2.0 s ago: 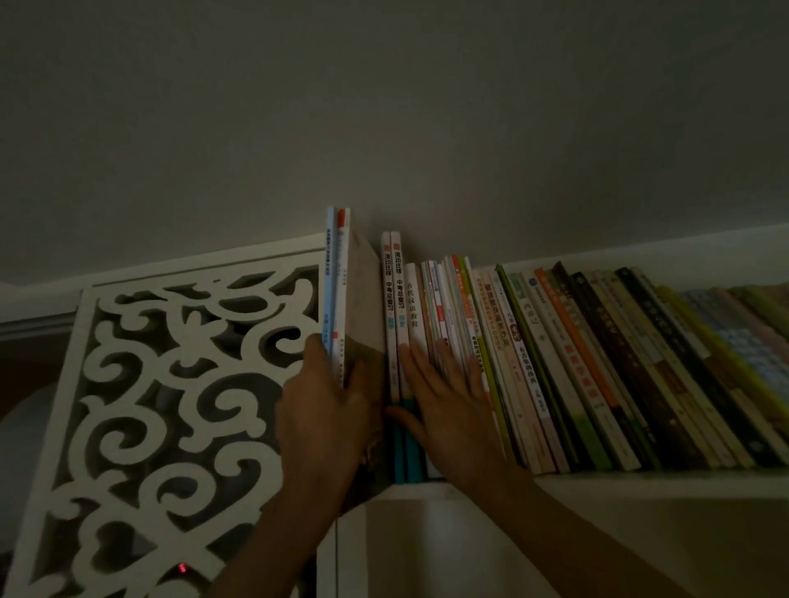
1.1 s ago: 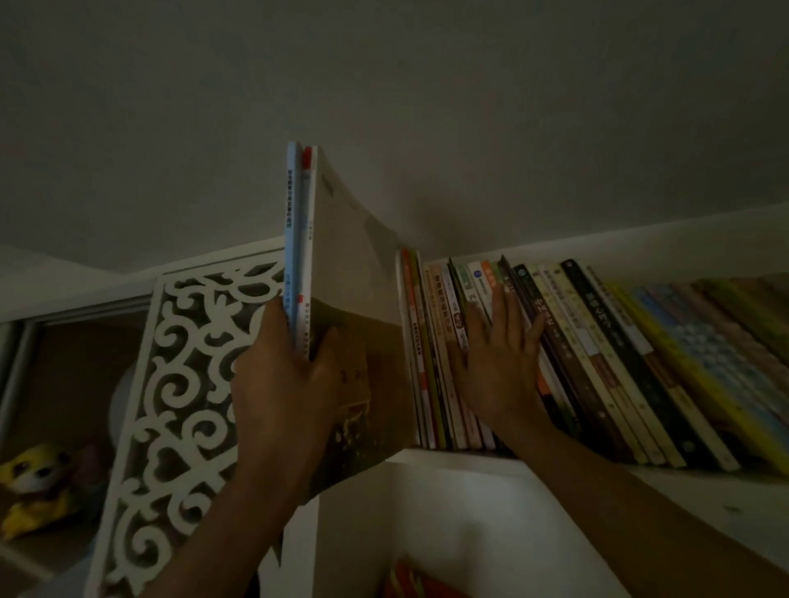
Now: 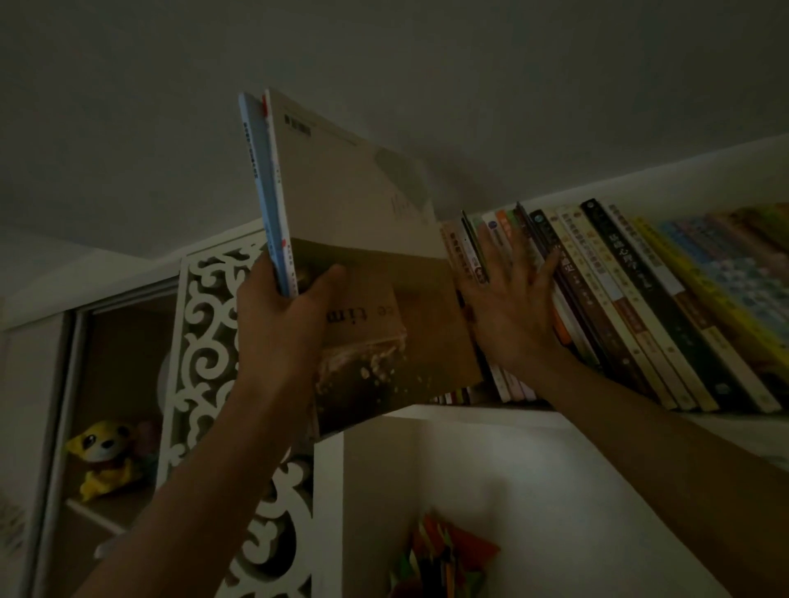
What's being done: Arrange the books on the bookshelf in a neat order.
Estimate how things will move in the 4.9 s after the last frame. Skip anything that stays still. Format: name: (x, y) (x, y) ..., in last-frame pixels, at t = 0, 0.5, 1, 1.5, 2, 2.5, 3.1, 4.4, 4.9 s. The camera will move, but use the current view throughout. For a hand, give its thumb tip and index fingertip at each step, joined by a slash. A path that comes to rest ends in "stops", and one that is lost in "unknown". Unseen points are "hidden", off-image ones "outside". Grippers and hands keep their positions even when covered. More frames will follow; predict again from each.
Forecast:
thin light blue book with umbrella cover: (271, 234) (321, 262) (327, 270) (318, 289) (376, 266) (404, 274) (425, 267) (445, 282) (448, 301)
white and brown book with red-tipped spine: (364, 271) (397, 292) (410, 301) (404, 308) (437, 293) (439, 289) (444, 281) (463, 300) (470, 312)
left hand: (334, 252)/(309, 234) (378, 277)/(357, 263) (381, 285)/(361, 267) (380, 304)/(364, 292) (424, 291)/(393, 265) (446, 295)/(408, 271) (459, 291)/(424, 276) (471, 327)/(452, 281) (440, 340)/(432, 292)
right hand: (456, 306)/(449, 254) (483, 302)/(485, 265) (469, 294)/(488, 268) (473, 312)/(463, 288) (493, 304)/(497, 286) (484, 309)/(488, 291) (480, 305)/(487, 283) (502, 306)/(500, 262) (437, 278)/(443, 232)

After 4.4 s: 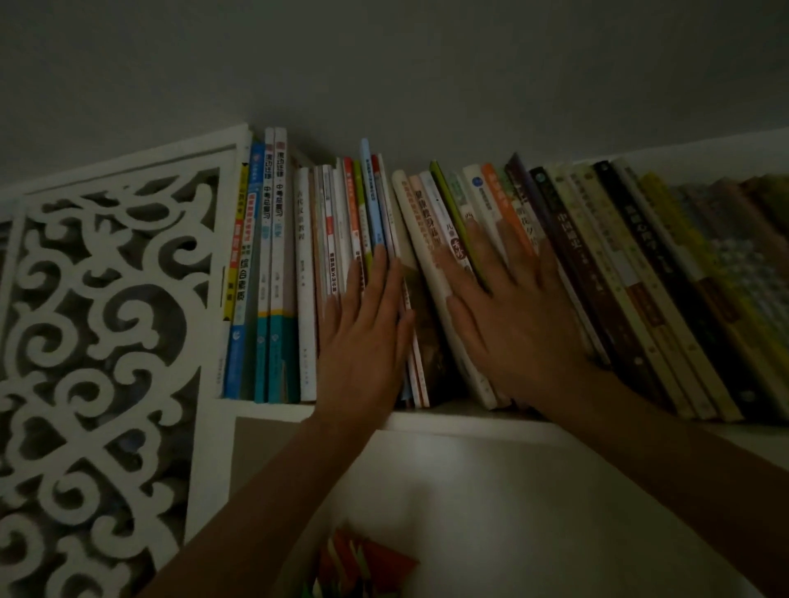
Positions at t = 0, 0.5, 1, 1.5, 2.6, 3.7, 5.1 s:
thin light blue book with umbrella cover: (381, 253) (383, 277) (383, 277) (383, 277) (379, 277) (392, 280) (380, 262)
white and brown book with red-tipped spine: (402, 277) (409, 292) (409, 292) (409, 292) (412, 282) (420, 275) (403, 268)
left hand: (409, 312)/(390, 253) (370, 325)/(364, 262) (296, 254)/(306, 228) (367, 177)/(360, 139) (370, 190)/(357, 143) (396, 228)/(365, 227) (398, 260)/(365, 302)
right hand: (448, 287)/(448, 234) (372, 247)/(383, 190) (378, 240)/(386, 204) (374, 245)/(379, 187) (391, 244)/(403, 160) (406, 264)/(404, 206) (404, 398)/(420, 410)

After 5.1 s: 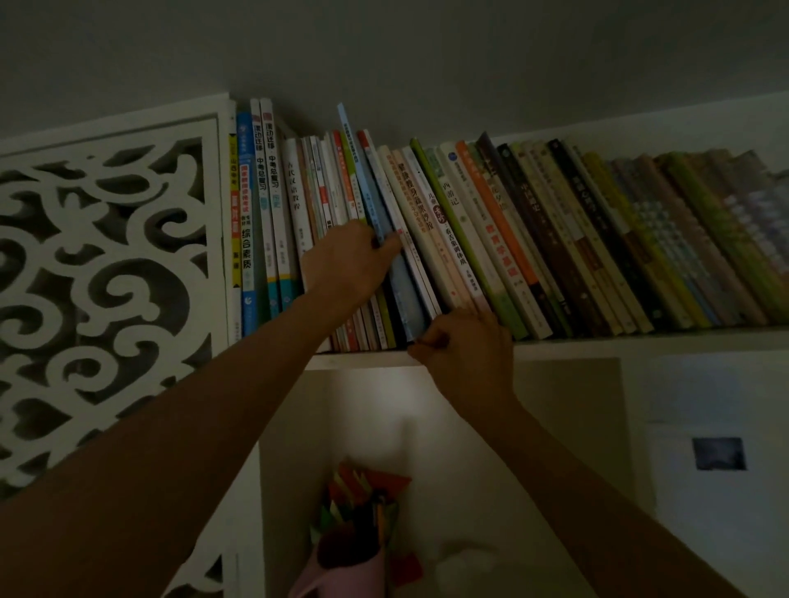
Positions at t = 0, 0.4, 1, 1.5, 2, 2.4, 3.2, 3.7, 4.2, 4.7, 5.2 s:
thin light blue book with umbrella cover: (381, 228) (368, 235) (359, 231) (348, 221) (226, 159) (143, 127) (136, 145) (254, 183) (289, 217) (306, 209) (346, 213)
thin white magazine with red lettering: hidden hidden hidden hidden (360, 224) (355, 204) (363, 212) (378, 222) (369, 211) (383, 206) (406, 201)
left hand: (394, 226)/(370, 264) (370, 217)/(345, 254) (364, 224)/(335, 192) (313, 200)/(302, 180) (135, 149)/(135, 104) (22, 133)/(11, 77) (51, 148)/(46, 94) (195, 182)/(197, 146) (234, 218)/(233, 189) (259, 216)/(260, 178) (297, 211)/(300, 178)
right hand: (407, 341)/(423, 349) (390, 344)/(420, 330) (395, 347)/(426, 279) (399, 349)/(402, 263) (390, 341)/(392, 272) (374, 327)/(389, 313) (407, 285)/(407, 306) (381, 272)/(343, 199) (379, 264)/(358, 182) (394, 262)/(370, 180) (406, 264)/(398, 173)

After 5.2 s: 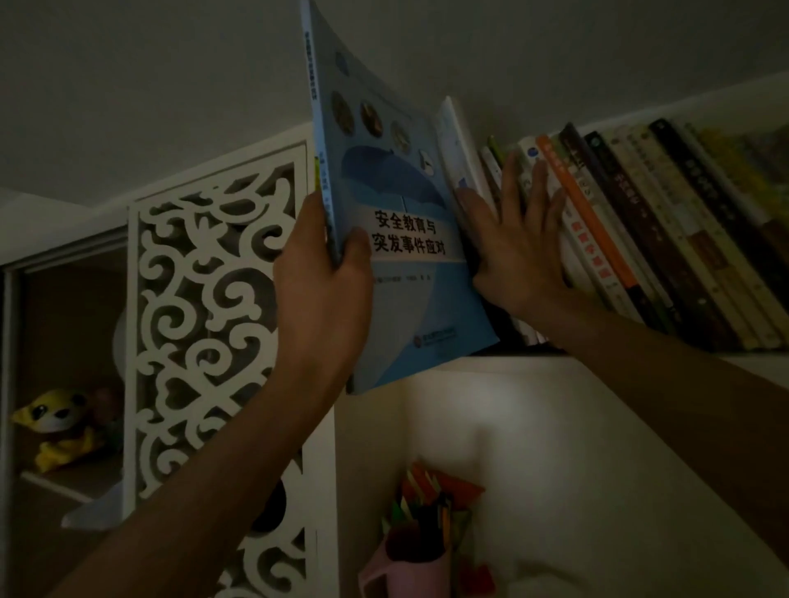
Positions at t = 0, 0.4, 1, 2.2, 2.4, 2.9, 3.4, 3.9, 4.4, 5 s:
thin light blue book with umbrella cover: (401, 222) (436, 233) (452, 239) (434, 240) stops
white and brown book with red-tipped spine: (463, 231) (463, 231) (463, 231) (463, 231) (463, 231) (484, 237) (490, 234) (467, 249) stops
thin white magazine with red lettering: (475, 203) (501, 200) (481, 203) (440, 236) (429, 236) (438, 239) (463, 262) (453, 242) stops
left hand: (357, 224)/(360, 193) (397, 223)/(387, 183) (464, 247)/(424, 210) (417, 175)/(423, 177) (420, 163)/(417, 153) (424, 190)/(395, 145) (448, 196)/(423, 160) (378, 243)/(345, 204) (335, 247)/(337, 222) (312, 210)/(303, 178)
right hand: (475, 268)/(464, 177) (490, 250)/(490, 166) (456, 246)/(463, 169) (480, 272)/(499, 284) (487, 291)/(480, 234) (494, 262)/(476, 222) (491, 260)/(476, 213) (434, 257)/(448, 208) (382, 241)/(384, 205) (336, 218)/(360, 161)

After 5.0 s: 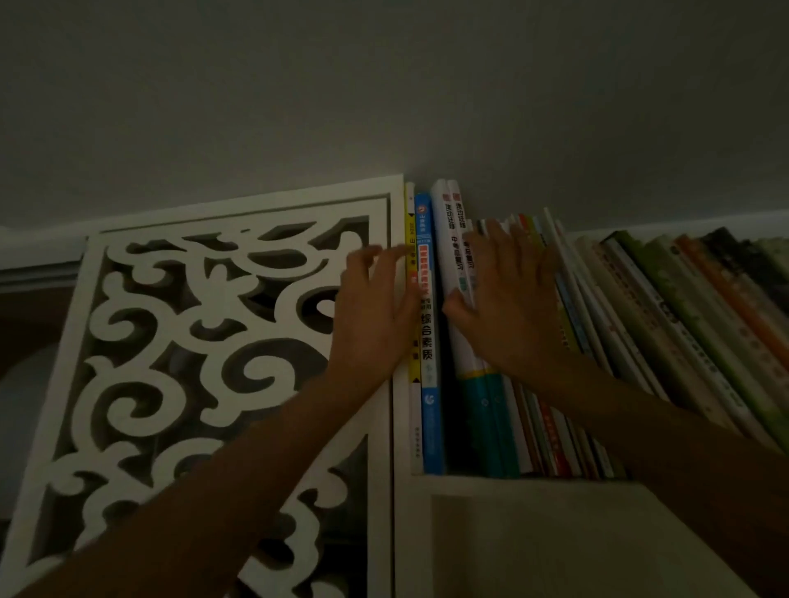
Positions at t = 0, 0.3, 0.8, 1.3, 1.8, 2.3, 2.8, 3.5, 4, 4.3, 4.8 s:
thick blue and beige exam textbook: (428, 333) (427, 334) (427, 323) (418, 318) (423, 310) (504, 271) (505, 288) (568, 335) (593, 334) (644, 340) (609, 316)
white textbook with black title: (501, 351) (501, 353) (497, 348) (491, 347) (491, 344) (487, 344) (484, 340) (526, 345) (534, 335) (546, 345) (552, 339)
left hand: (416, 276)/(404, 236) (427, 218)/(413, 181) (416, 177)/(425, 155) (438, 253)/(411, 261) (424, 307)/(404, 245) (446, 240)/(463, 145) (448, 236)/(464, 165) (509, 280)/(529, 213) (533, 277)/(577, 216) (578, 271)/(639, 229) (543, 247)/(583, 219)
right hand: (448, 289)/(471, 226) (449, 289)/(483, 227) (453, 289)/(478, 242) (454, 330)/(480, 292) (470, 350)/(476, 295) (480, 364)/(457, 342) (470, 351)/(462, 311) (502, 346)/(497, 306) (520, 351)/(505, 298) (523, 352)/(505, 295) (537, 355)/(512, 294)

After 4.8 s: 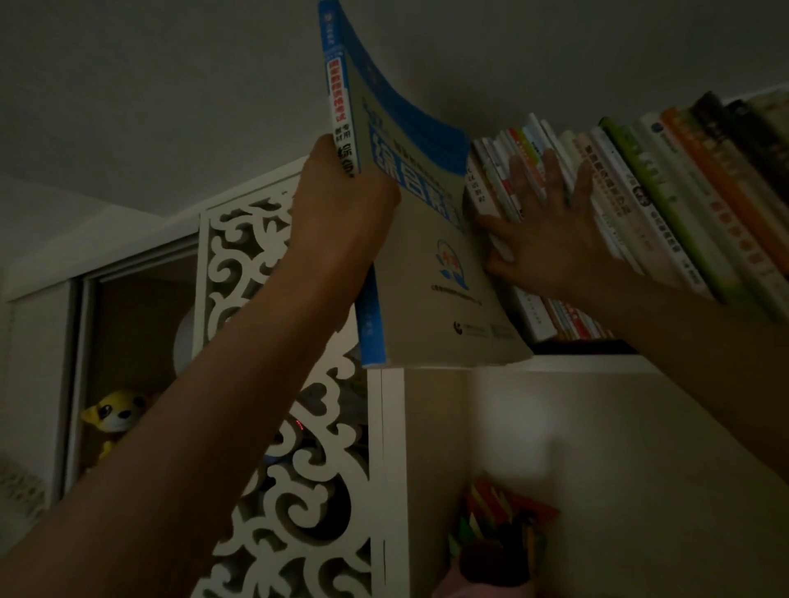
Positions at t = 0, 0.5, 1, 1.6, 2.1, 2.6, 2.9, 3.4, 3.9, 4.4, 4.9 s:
thick blue and beige exam textbook: (419, 210) (406, 236) (436, 223) (438, 230) (424, 239) stops
white textbook with black title: (505, 247) (499, 245) (493, 247) (483, 253) (478, 257) (480, 261) (495, 266) (482, 259) (474, 254) (458, 252) (456, 252)
left hand: (385, 169)/(377, 146) (397, 228)/(351, 170) (447, 238)/(394, 172) (457, 231)/(426, 195) (446, 242)/(429, 202) (430, 252)/(402, 209) (424, 257)/(389, 213) (422, 269)/(408, 229) (524, 271)/(470, 239) (494, 260)/(471, 229) (430, 285)/(396, 243)
right hand: (478, 259)/(478, 212) (478, 258)/(476, 212) (468, 261)/(467, 215) (465, 260)/(467, 227) (463, 263)/(457, 226) (427, 132)/(448, 105) (419, 122)/(421, 138) (439, 160)/(451, 145) (546, 275)/(612, 211) (540, 248)/(573, 205) (478, 330)/(550, 237)

